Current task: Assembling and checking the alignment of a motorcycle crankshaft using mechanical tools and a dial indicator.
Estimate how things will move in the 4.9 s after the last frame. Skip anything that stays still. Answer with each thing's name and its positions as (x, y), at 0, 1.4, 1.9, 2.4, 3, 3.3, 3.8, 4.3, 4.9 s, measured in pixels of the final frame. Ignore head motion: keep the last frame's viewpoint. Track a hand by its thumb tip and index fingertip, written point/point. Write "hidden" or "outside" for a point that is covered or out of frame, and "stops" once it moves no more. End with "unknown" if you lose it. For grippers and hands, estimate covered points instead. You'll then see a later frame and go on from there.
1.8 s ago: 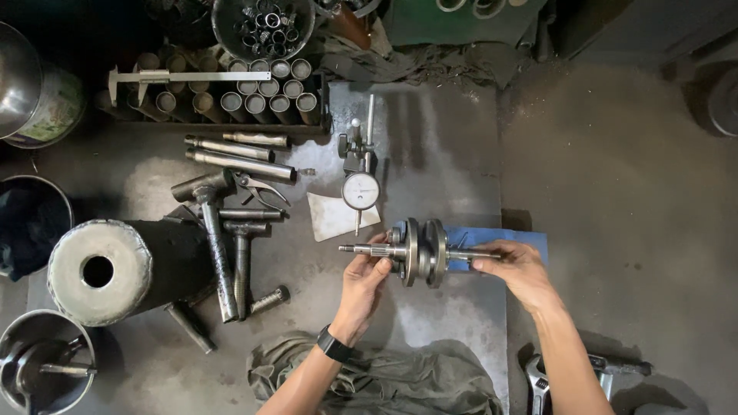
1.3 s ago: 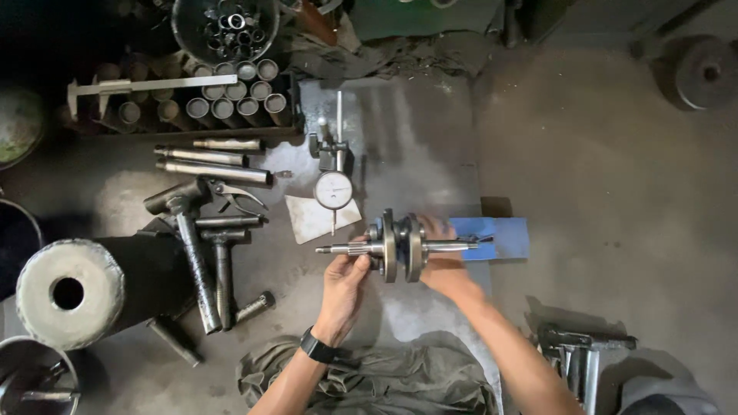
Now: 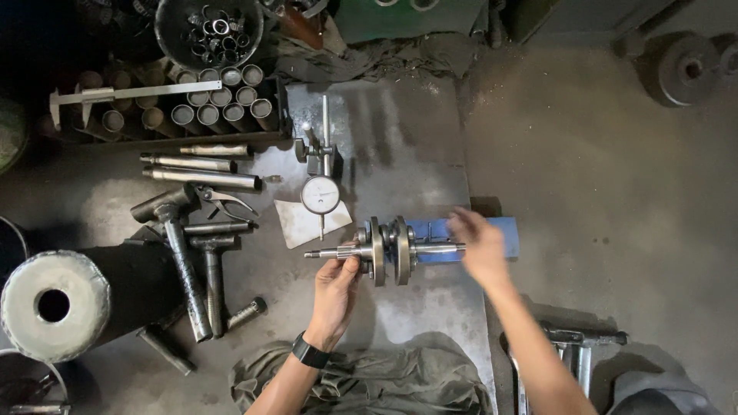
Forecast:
left hand: (353, 260)/(358, 244) (361, 267)/(355, 239) (363, 268)/(355, 238) (363, 267)/(355, 237) (362, 267)/(354, 237) (362, 267)/(354, 237) (347, 260)/(347, 234) (349, 254)/(355, 240) (349, 256)/(357, 243)
right hand: (452, 230)/(450, 214) (445, 256)/(444, 244) (456, 232)/(448, 252) (441, 261)/(441, 236) (448, 248)/(445, 248) (441, 260)/(441, 235) (445, 242)/(442, 230) (404, 258)/(397, 221) (403, 257)/(400, 223)

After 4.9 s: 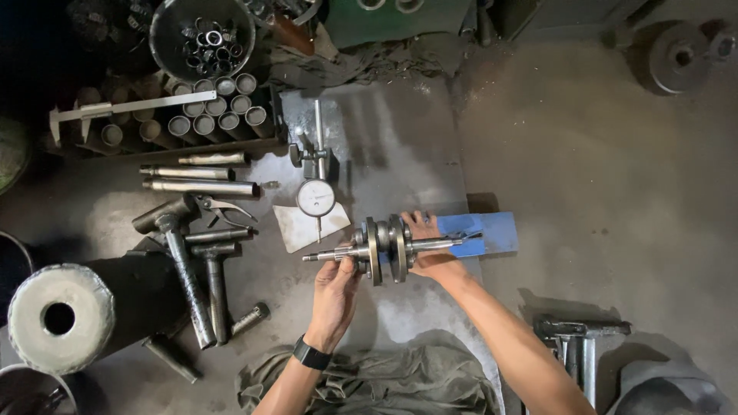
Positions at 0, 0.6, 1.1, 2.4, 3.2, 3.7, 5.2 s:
right hand: (401, 258)/(397, 224) (402, 261)/(395, 223) (407, 260)/(395, 225) (448, 239)/(446, 237) (432, 246)/(436, 237) (459, 218)/(448, 242) (439, 238)/(442, 252)

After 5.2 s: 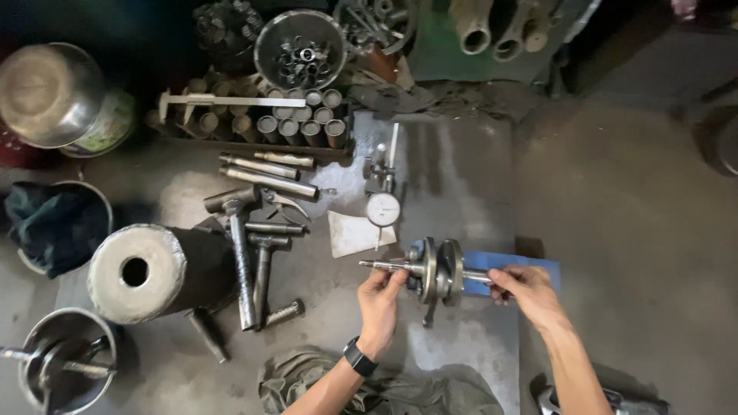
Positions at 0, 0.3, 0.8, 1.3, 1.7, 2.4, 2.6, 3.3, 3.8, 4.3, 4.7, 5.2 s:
steel motorcycle crankshaft with connecting rod: (439, 272) (466, 311) (551, 337) outside outside (580, 386) (482, 305) (429, 280) stops
left hand: (403, 279)/(403, 274) (416, 267)/(432, 258) (564, 288)/(574, 295) outside/(695, 402) outside (520, 334)/(522, 322) (414, 296)/(419, 292) (379, 283)/(384, 284) (391, 291)/(388, 264) (398, 293)/(392, 260) stops
right hand: (495, 275)/(495, 289) (525, 350)/(516, 351) (552, 383)/(568, 312) outside outside outside/(640, 352) (527, 348)/(539, 288) (464, 293)/(464, 273) (482, 282)/(481, 280) (482, 285)/(480, 281) (481, 282)/(478, 288) (482, 275)/(474, 275)

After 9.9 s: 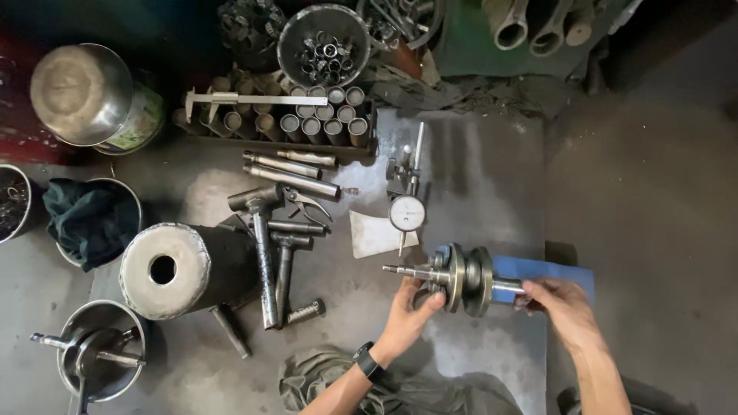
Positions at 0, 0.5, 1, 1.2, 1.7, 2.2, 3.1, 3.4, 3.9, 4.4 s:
steel motorcycle crankshaft with connecting rod: (466, 280) (468, 282) (468, 282) (467, 282) (467, 281) (468, 281) (474, 286) stops
dial indicator on magnetic stand: (407, 198) (407, 198) (407, 198) (407, 198) (407, 198) (407, 198) (415, 202) (416, 207) stops
left hand: (441, 298)/(434, 269) (440, 299)/(433, 267) (439, 298)/(431, 267) (437, 298)/(430, 267) (439, 298)/(433, 270) (439, 298)/(432, 269) (398, 206)/(390, 164) (398, 202)/(398, 163) (410, 207)/(399, 166) (396, 213)/(389, 190)
right hand: (528, 283)/(522, 291) (535, 279)/(522, 282) (520, 296)/(519, 283) (527, 287)/(519, 280) (532, 279)/(520, 298) (520, 298)/(518, 279) (561, 274)/(536, 281) (554, 276)/(530, 280) (536, 281)/(522, 291) (551, 274)/(527, 280)

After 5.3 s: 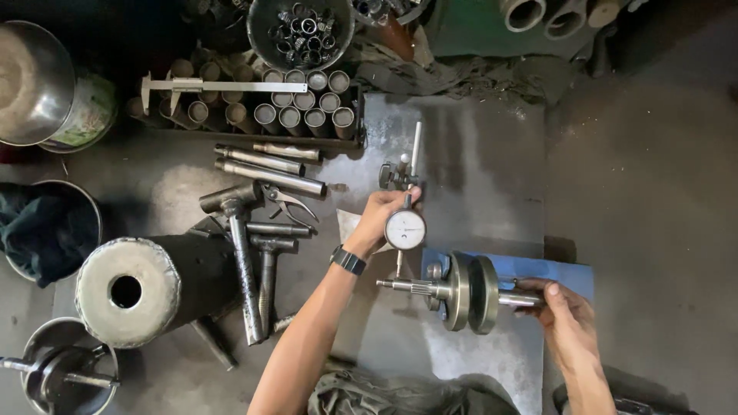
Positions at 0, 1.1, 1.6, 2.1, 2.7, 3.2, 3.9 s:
left hand: (414, 193)/(419, 204) (416, 186)/(418, 203) (368, 198)/(391, 204) (374, 213)/(384, 213) (370, 196)/(379, 163) (380, 204)/(381, 165) (390, 205)/(380, 166)
right hand: (552, 285)/(527, 286) (550, 284)/(525, 286) (548, 280)/(522, 282) (565, 283)/(528, 285) (570, 282)/(536, 286) (550, 285)/(526, 291) (527, 295)/(519, 309)

